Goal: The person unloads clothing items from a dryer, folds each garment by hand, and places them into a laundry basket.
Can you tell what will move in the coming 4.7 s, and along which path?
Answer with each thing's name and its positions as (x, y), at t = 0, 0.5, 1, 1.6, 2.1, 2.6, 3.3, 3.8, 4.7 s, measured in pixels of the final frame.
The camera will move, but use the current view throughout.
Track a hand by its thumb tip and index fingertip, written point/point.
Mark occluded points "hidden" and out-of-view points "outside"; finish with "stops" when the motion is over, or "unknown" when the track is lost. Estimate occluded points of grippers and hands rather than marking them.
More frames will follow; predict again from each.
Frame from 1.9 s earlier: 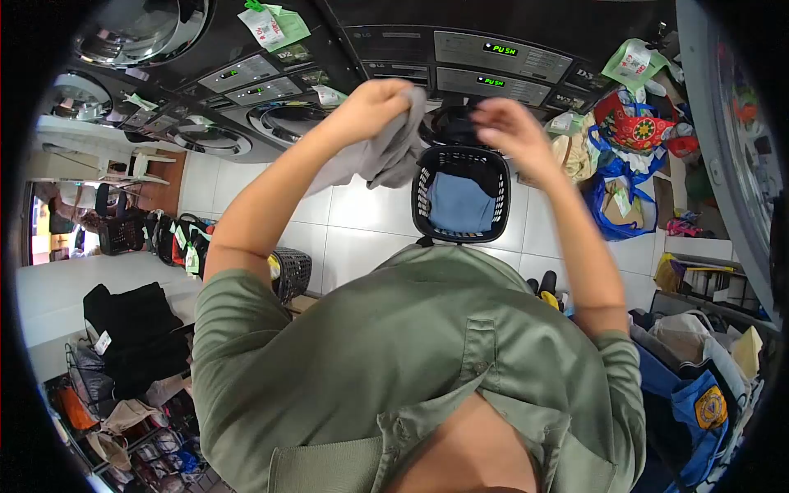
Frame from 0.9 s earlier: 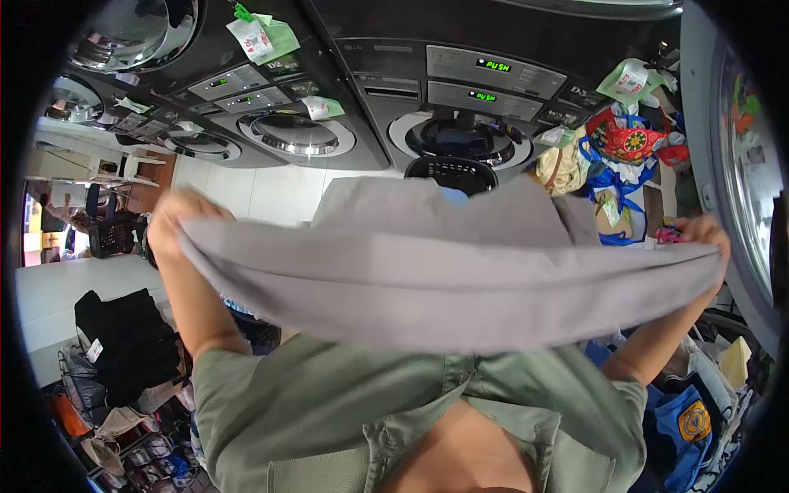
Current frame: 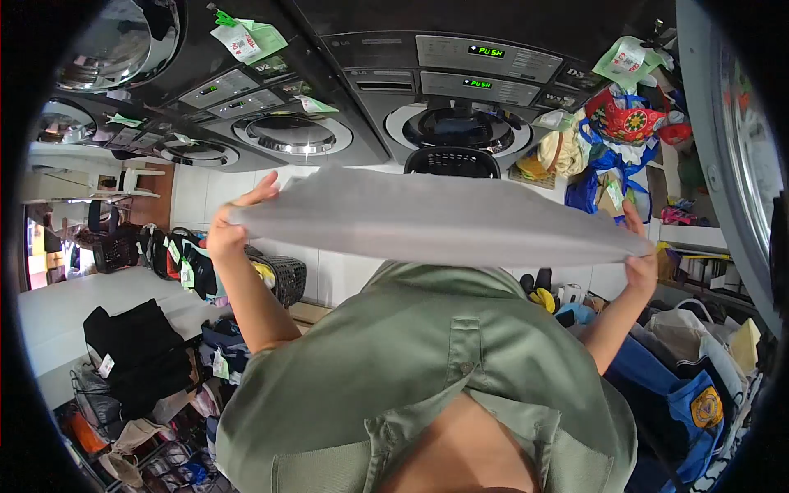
taupe gray garment: (438, 219) (461, 150) (442, 232) (458, 292) (448, 286) (451, 275) (461, 191) stops
small black garment: (458, 169) (458, 169) (458, 169) (458, 169) (455, 167) (428, 163) (421, 192) (424, 199) (425, 202)
left hand: (251, 199)/(261, 179) (449, 206)/(449, 163) (422, 175)/(421, 169) (454, 172)/(453, 169) (457, 183)/(453, 174) (414, 150)/(416, 150) (421, 177)/(419, 171) (424, 164)/(421, 150) outside
right hand: (632, 236)/(628, 213) (488, 161)/(482, 152) (476, 247)/(475, 236) (476, 306)/(476, 298) (462, 314)/(461, 308) (467, 276)/(463, 274) (448, 193)/(466, 176) (443, 210)/(444, 208) unknown

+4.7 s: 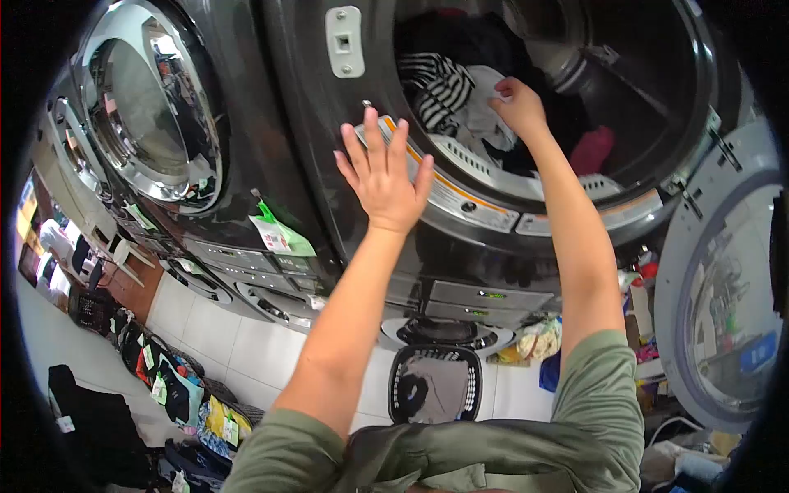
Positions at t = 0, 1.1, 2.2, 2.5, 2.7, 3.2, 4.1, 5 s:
black and white striped shirt: (436, 89) (650, 381) (384, 439) (375, 417) (377, 423) (398, 430) (399, 430) (443, 422)
left hand: (427, 158)/(402, 124) (537, 245)/(536, 217) (282, 425)/(292, 398) (301, 445)/(291, 429) (278, 426)/(269, 418) (229, 427)/(259, 411) (261, 464)/(281, 447) (415, 426)/(421, 418)

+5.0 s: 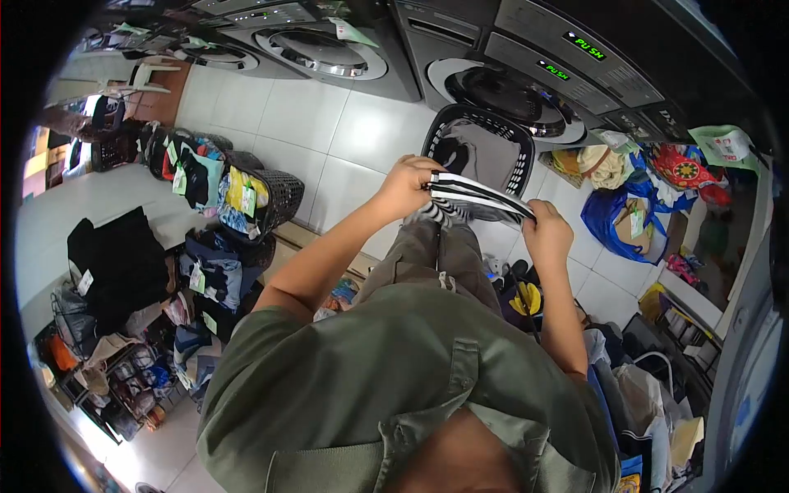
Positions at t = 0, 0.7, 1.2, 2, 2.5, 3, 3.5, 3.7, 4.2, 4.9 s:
black and white striped shirt: (475, 200) (474, 164) stops
white printed T-shirt: hidden hidden hidden (726, 326) (569, 169) (494, 255) (456, 244) (466, 217) (501, 153) (478, 170)

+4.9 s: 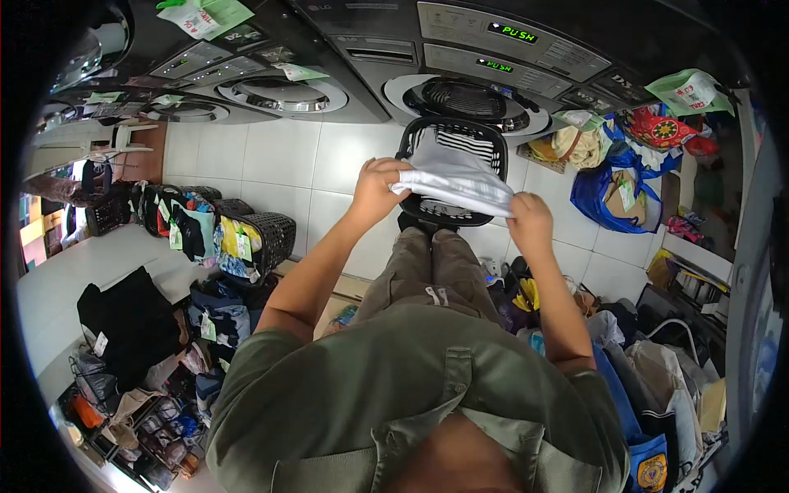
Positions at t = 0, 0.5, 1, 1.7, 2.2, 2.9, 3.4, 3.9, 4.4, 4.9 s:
olive green pants: hidden hidden hidden hidden hidden (423, 221) (465, 211) (416, 271) (296, 403) (256, 345)
left hand: (406, 190)/(412, 178) outside unknown
right hand: (509, 214)/(512, 207) (506, 151)/(512, 138) unknown

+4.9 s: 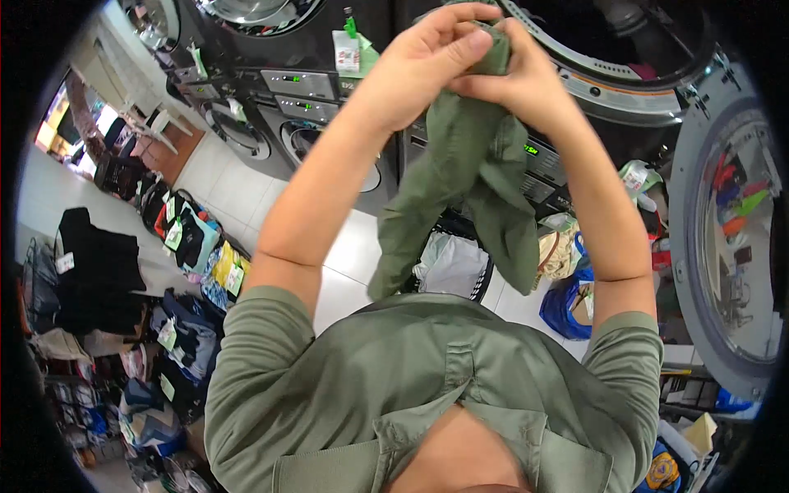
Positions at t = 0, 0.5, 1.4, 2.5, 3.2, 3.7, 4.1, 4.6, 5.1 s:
olive green pants: (466, 166) (532, 123) (485, 139) (445, 229) (390, 207) (391, 292) (383, 296) (446, 257) (449, 261)
left hand: (454, 27)/(467, 16) (428, 179)/(442, 183) (343, 143)/(344, 145) (430, 252)/(441, 247) (297, 202)/(298, 194) (273, 312)/(262, 298) (354, 285)/(353, 297) (423, 238)/(411, 223) (481, 9)/outside
right hand: (487, 62)/(496, 33) (651, 32)/(630, 7) (613, 97)/(613, 70) (527, 253)/(505, 248) (454, 190)/(451, 174) (478, 264)/(470, 247) (398, 260)/(417, 253) (481, 251)/(496, 243) (572, 91)/(569, 90)

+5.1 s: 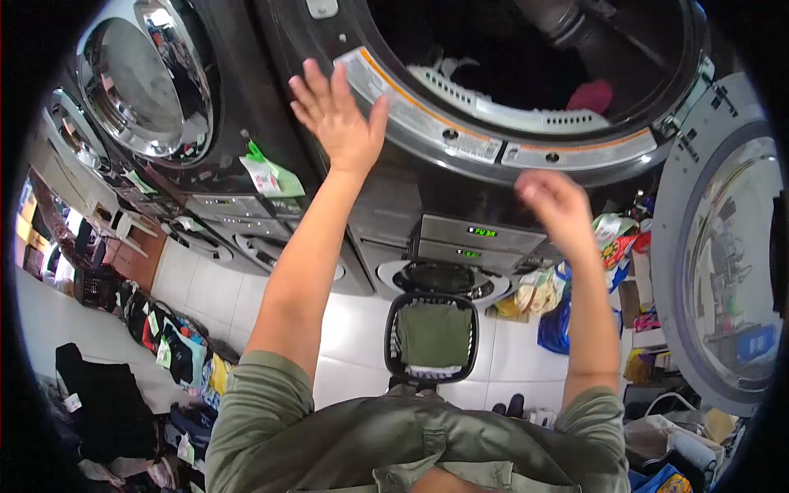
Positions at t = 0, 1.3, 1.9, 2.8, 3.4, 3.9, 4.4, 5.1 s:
light gray T-shirt: (451, 68) (533, 235) (453, 324) (487, 377) (430, 393) (437, 327) (428, 335) (428, 335)
small white garment: hidden hidden hidden hidden hidden hidden (461, 82) (551, 39)
left hand: (388, 104)/(341, 71) (515, 163)/(513, 125) (361, 251)/(363, 242) (397, 369)/(390, 364) (377, 360)/(394, 370) (397, 347)/(391, 346) (386, 98)/(346, 71) (443, 121)/(381, 72)
right hand: (526, 191)/(522, 184) (640, 89)/(578, 83) (566, 283)/(557, 269) (628, 338)/(619, 334) (495, 379)/(483, 374) (494, 352)/(493, 354) (490, 73)/(500, 80) outside

